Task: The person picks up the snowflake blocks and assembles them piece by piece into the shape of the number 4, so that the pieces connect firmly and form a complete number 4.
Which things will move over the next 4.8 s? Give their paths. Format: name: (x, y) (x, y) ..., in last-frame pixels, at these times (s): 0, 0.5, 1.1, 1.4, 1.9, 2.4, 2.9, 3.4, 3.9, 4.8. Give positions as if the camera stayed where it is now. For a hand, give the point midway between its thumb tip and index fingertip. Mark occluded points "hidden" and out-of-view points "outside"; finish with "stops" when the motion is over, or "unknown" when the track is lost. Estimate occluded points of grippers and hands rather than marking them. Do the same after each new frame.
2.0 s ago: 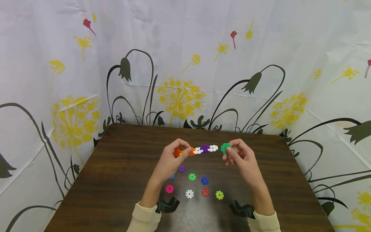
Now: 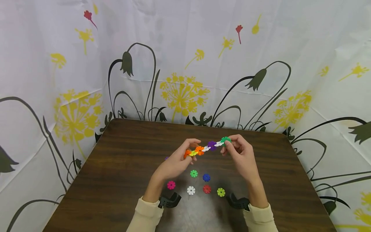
multicolored snowflake block assembly: (203, 150) (205, 151) (206, 153) (205, 151) (200, 143) (197, 138) (194, 133) (197, 134) (205, 146) (209, 148)
dark green snowflake block: (226, 140) (225, 140) (225, 141) (227, 140) (222, 130) (217, 123) (211, 114) (211, 114) (228, 133) (234, 138)
yellow snowflake block: (221, 192) (221, 192) (221, 192) (221, 192) (221, 192) (219, 194) (221, 191) (217, 181) (212, 156) (203, 155)
left hand: (188, 148) (187, 158) (187, 162) (186, 157) (183, 151) (181, 148) (179, 146) (183, 147) (189, 153) (189, 153)
right hand: (217, 142) (216, 141) (216, 142) (219, 140) (214, 157) (214, 187) (213, 191) (210, 179) (209, 157) (201, 157)

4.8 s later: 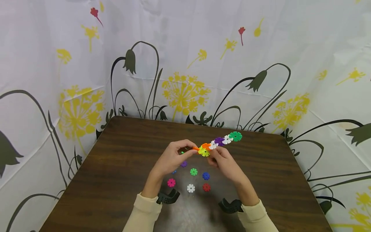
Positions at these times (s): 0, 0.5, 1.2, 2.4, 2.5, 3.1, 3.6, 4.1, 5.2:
multicolored snowflake block assembly: (210, 146) (210, 145) (201, 141) (188, 137) (187, 136) (178, 136) (175, 132) (179, 132) (185, 134)
dark green snowflake block: (235, 137) (234, 134) (222, 126) (202, 114) (199, 113) (184, 113) (179, 104) (179, 105) (199, 110)
yellow snowflake block: (206, 153) (203, 153) (200, 150) (189, 149) (187, 149) (183, 148) (180, 143) (185, 142) (187, 147)
dark blue snowflake block: (206, 176) (206, 176) (206, 176) (206, 176) (206, 176) (205, 176) (206, 176) (203, 165) (197, 146)
left hand: (191, 151) (189, 153) (193, 144) (181, 143) (180, 144) (174, 144) (173, 139) (176, 138) (178, 142)
right hand: (203, 155) (200, 155) (193, 149) (198, 172) (198, 173) (197, 175) (200, 175) (198, 165) (192, 147)

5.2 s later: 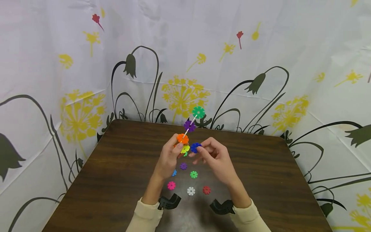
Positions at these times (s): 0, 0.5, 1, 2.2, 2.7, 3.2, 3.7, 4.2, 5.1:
multicolored snowflake block assembly: (184, 137) (187, 137) (188, 137) (176, 134) (177, 134) (175, 134) (177, 133) stops
dark green snowflake block: (198, 113) (202, 113) (206, 114) (178, 105) (173, 109) (173, 107) (176, 107) (179, 108) (179, 108)
dark blue snowflake block: (195, 148) (193, 148) (195, 146) (187, 141) (189, 140) (186, 139) (188, 140) stops
right hand: (191, 149) (188, 150) (186, 149) (194, 176) (197, 186) (197, 187) (198, 186) (197, 183) (200, 182)

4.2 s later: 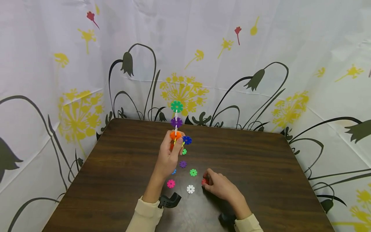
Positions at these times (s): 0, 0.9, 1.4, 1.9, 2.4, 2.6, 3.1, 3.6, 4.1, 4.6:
multicolored snowflake block assembly: (176, 133) (176, 133) (184, 137) (193, 141) (195, 142) (197, 142) (198, 142) (191, 141) (177, 138) (175, 137)
dark green snowflake block: (177, 107) (176, 106) (189, 112) (205, 119) (208, 121) (210, 122) (211, 121) (203, 118) (188, 113) (186, 112)
yellow snowflake block: (183, 144) (183, 144) (190, 148) hidden hidden hidden hidden hidden hidden hidden
dark blue snowflake block: (187, 140) (187, 140) (194, 146) (201, 151) (203, 151) (204, 151) (205, 151) (198, 148) (185, 144) (183, 144)
red snowflake block: (205, 182) (206, 182) (209, 171) (221, 154) (220, 151) (218, 150) (215, 148) (208, 144) (194, 141) (191, 140)
left hand: (176, 137) (176, 137) (183, 142) (190, 146) (193, 147) (193, 147) (192, 149) (186, 146) (174, 143) (172, 142)
right hand: (197, 181) (199, 180) (201, 170) (211, 153) (208, 150) (207, 150) (206, 151) (204, 148) (188, 165) (187, 170)

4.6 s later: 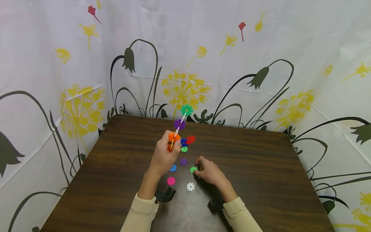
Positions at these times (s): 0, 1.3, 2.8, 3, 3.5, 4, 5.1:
dark green snowflake block: (187, 110) (179, 108) (189, 114) (190, 114) (192, 115) (193, 115) (195, 115)
light green snowflake block: (194, 169) (196, 164) (203, 134) stops
right hand: (187, 168) (191, 163) (198, 133) (198, 133) (196, 135) (197, 135) (183, 183)

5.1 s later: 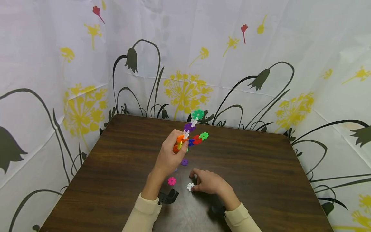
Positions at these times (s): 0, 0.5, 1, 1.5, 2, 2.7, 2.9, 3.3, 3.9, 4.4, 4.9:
multicolored snowflake block assembly: (184, 136) (183, 136) (184, 136) (181, 135) (181, 135) (183, 137) (184, 137) (185, 138) (190, 142) (190, 141) (186, 138)
dark green snowflake block: (198, 115) (198, 116) (200, 116) (194, 114) (194, 114) (199, 118) (200, 119) (202, 120) (208, 126) (207, 122) (199, 118)
dark blue snowflake block: (191, 142) (190, 141) (191, 141) (188, 140) (187, 141) (189, 143) (189, 143) (191, 144) (195, 148) (196, 146) (193, 144)
red snowflake block: (197, 140) (196, 139) (197, 139) (194, 138) (194, 139) (195, 142) (196, 141) (197, 142) (201, 147) (202, 145) (200, 142)
light green snowflake block: (204, 136) (203, 136) (204, 136) (201, 135) (201, 136) (203, 139) (204, 139) (205, 140) (208, 144) (209, 142) (207, 140)
white snowflake block: (191, 187) (191, 185) (190, 187) (194, 170) (210, 147) (215, 136) (214, 137) (213, 138) (215, 142) (215, 140) (214, 137)
left hand: (181, 141) (180, 140) (180, 141) (178, 139) (178, 139) (179, 141) (180, 141) (181, 142) (186, 147) (187, 145) (184, 142)
right hand: (184, 183) (184, 184) (184, 184) (189, 169) (206, 146) (211, 137) (210, 137) (208, 138) (208, 143) (207, 141) (213, 139)

